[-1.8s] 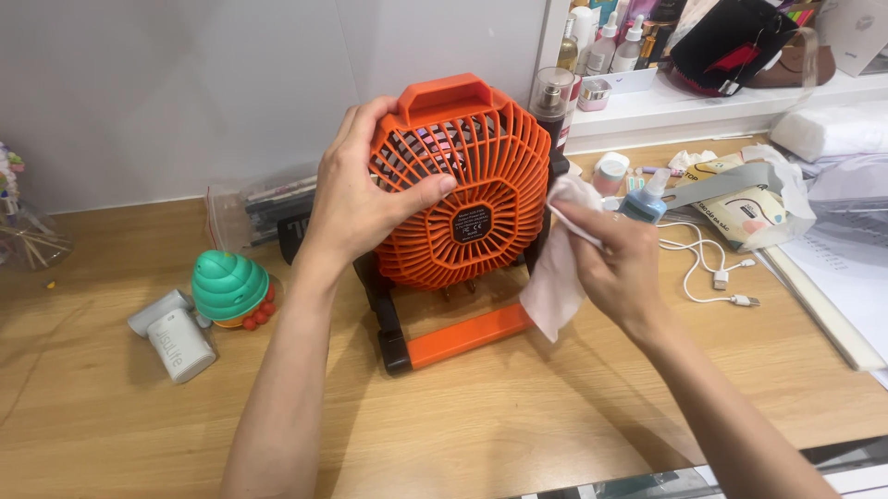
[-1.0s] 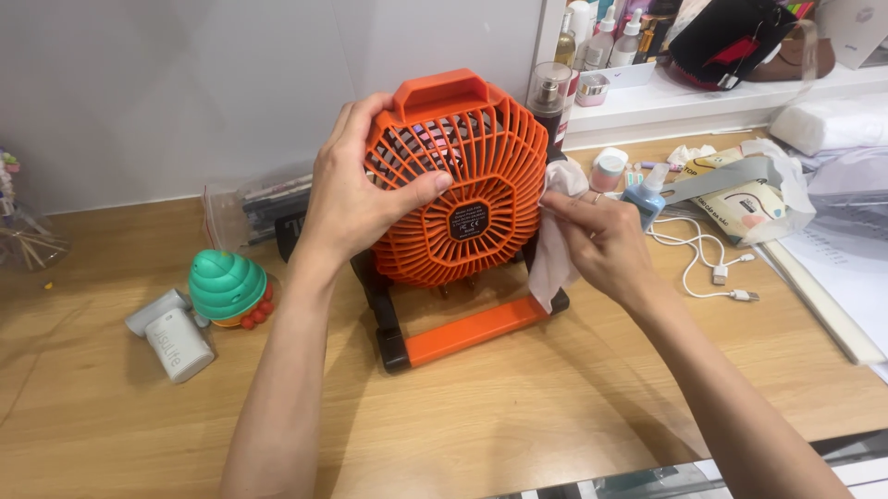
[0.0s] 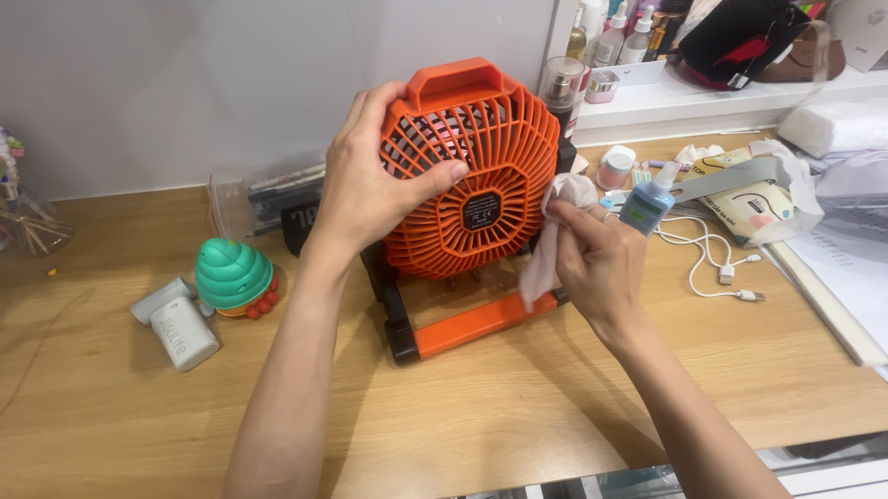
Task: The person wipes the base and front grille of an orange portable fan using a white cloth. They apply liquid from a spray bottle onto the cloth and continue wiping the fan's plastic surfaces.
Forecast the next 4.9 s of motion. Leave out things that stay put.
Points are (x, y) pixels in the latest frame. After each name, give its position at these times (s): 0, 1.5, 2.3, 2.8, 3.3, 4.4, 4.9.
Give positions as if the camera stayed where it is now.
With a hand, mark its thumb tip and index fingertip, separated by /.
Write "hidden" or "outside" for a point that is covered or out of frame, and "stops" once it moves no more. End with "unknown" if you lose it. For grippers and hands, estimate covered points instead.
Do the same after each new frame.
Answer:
white cloth: (551, 240) (505, 286) (497, 295) (477, 315) (504, 313) (642, 335) (642, 335)
left hand: (464, 166)/(415, 92) (470, 179)/(417, 98) (450, 132)/(414, 105) (452, 132)/(415, 112) (451, 132)/(415, 107) (426, 164)/(364, 100) unknown
right hand: (562, 219)/(541, 208) (526, 269)/(494, 236) (511, 283)/(488, 238) (500, 290)/(486, 237) (514, 308)/(487, 271) (771, 177)/(788, 164) (753, 128)/(738, 126)

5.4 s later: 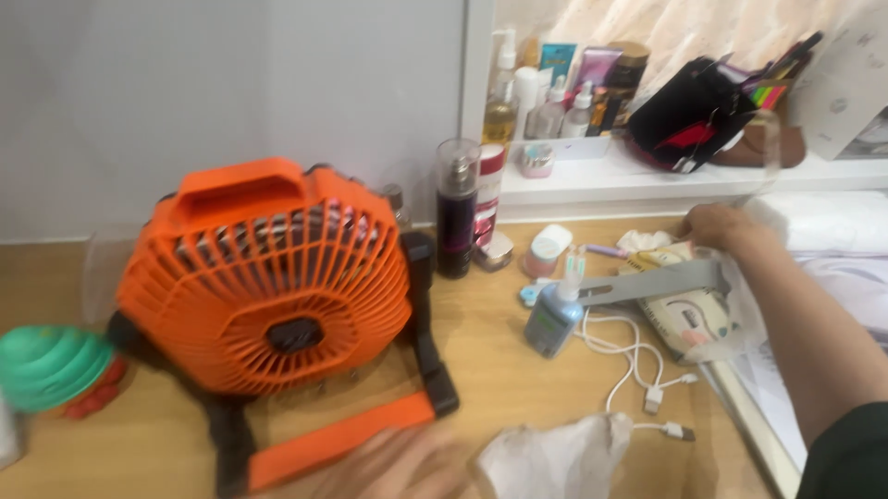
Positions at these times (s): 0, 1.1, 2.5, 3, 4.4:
white cloth: (552, 462) (460, 418) outside (372, 470) outside
white cotton swab: hidden (673, 347) (453, 389) (397, 471) hidden
left hand: (467, 496)/(485, 460) (404, 440)/(409, 449) outside/(336, 495) (342, 471)/(343, 483) outside
right hand: (682, 241)/(679, 238) (705, 378)/(670, 343) (456, 405)/(430, 404) (430, 468)/(406, 401) (424, 457)/(405, 369)

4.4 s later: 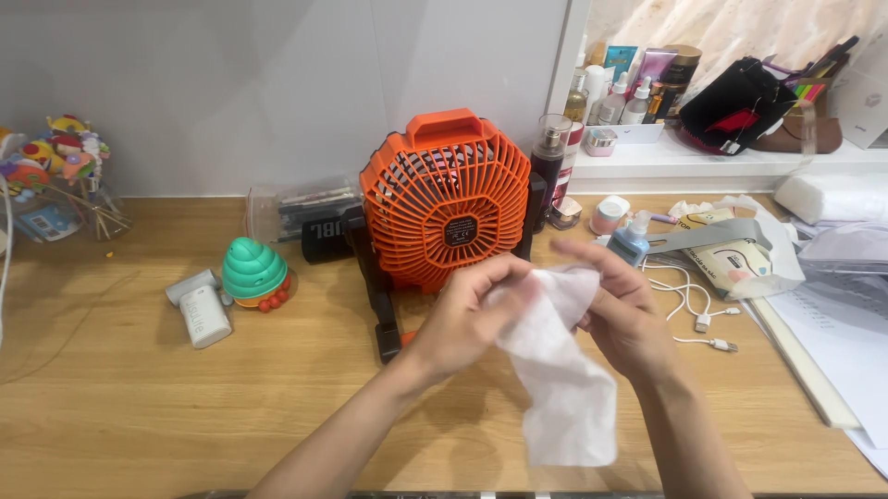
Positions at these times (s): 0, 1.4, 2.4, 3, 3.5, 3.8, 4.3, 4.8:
white cloth: (558, 360) (521, 331) (544, 202) (525, 210) (517, 205) (524, 206) (514, 197) (528, 188)
left hand: (541, 286)/(549, 291) (518, 285)/(489, 304) (435, 229)/(387, 121) (436, 226)/(405, 129) stops
right hand: (574, 286)/(555, 240) (509, 316)/(510, 289) (527, 202)/(522, 193) (522, 211)/(513, 197) (517, 206)/(507, 193) (518, 207)/(509, 197) (517, 197)/(509, 189) (525, 195)/(517, 184)

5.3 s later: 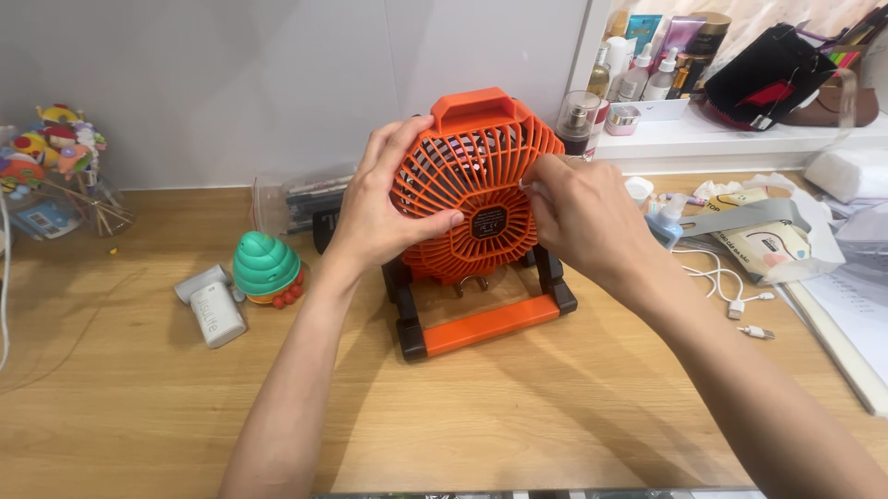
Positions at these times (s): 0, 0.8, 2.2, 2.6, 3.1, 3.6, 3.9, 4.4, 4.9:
white cloth: (533, 189) (538, 173) (531, 175) (529, 155) (532, 136) (517, 139) (509, 133) (522, 122) (503, 144)
right hand: (542, 184)/(534, 176) (537, 181)/(528, 175) (543, 181)/(533, 173) (533, 155)/(524, 149) (545, 130)/(534, 131) (515, 150)/(514, 156) (507, 137)/(502, 140) (514, 133)/(508, 140) (513, 151)/(496, 149)

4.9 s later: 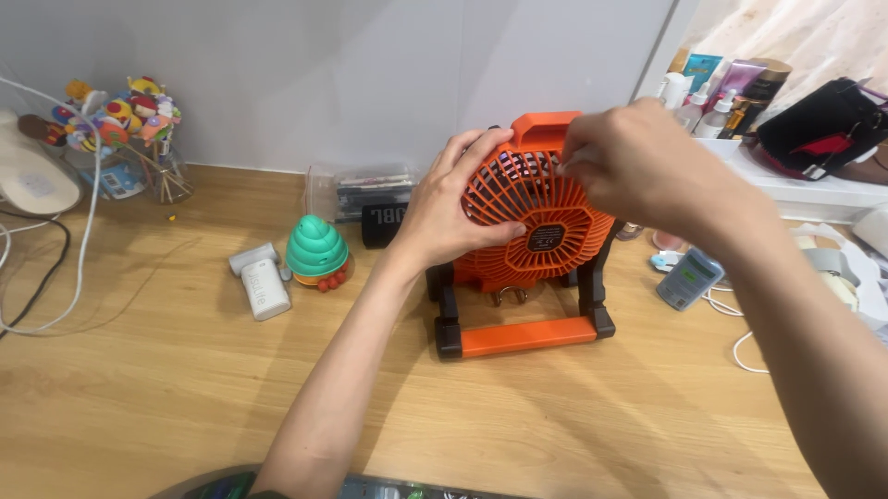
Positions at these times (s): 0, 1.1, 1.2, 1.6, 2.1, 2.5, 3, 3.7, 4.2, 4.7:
white cloth: (576, 161) (567, 168) (566, 168) (557, 189) (547, 213) (566, 197) (548, 193) (594, 231) (561, 236) (589, 247)
left hand: (524, 236)/(510, 132) (527, 237)/(510, 130) (526, 238)/(509, 131) (528, 239)/(511, 134) (530, 238)/(510, 132) (528, 235)/(510, 135) (527, 235)/(508, 131) (522, 233)/(501, 133) (513, 227)/(484, 140) (513, 225)/(484, 140)
right hand: (585, 168)/(567, 164) (554, 170)/(547, 170) (569, 176)/(563, 178) (556, 197)/(552, 200) (563, 235)/(558, 225) (583, 212)/(567, 198) (570, 203)/(558, 205) (587, 237)/(594, 215) (552, 227)/(556, 234) (573, 232)/(579, 248)

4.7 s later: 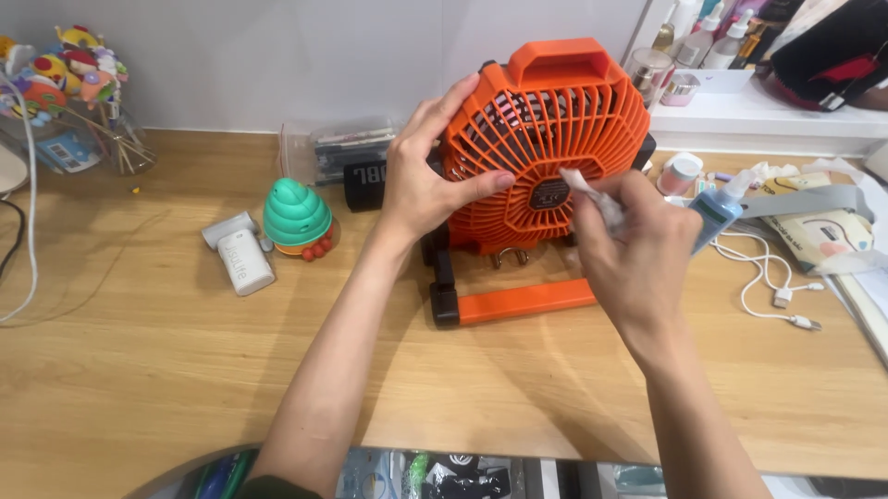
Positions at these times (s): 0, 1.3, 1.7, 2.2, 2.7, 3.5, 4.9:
white cloth: (595, 200) (572, 194) (610, 201) (591, 186) (579, 187) (589, 210) (586, 203)
right hand: (577, 183)/(584, 201) (568, 185)/(572, 191) (593, 190)/(598, 194) (574, 176)/(580, 178) (568, 187)/(574, 181) (577, 218)/(582, 210) (580, 199)/(583, 195)

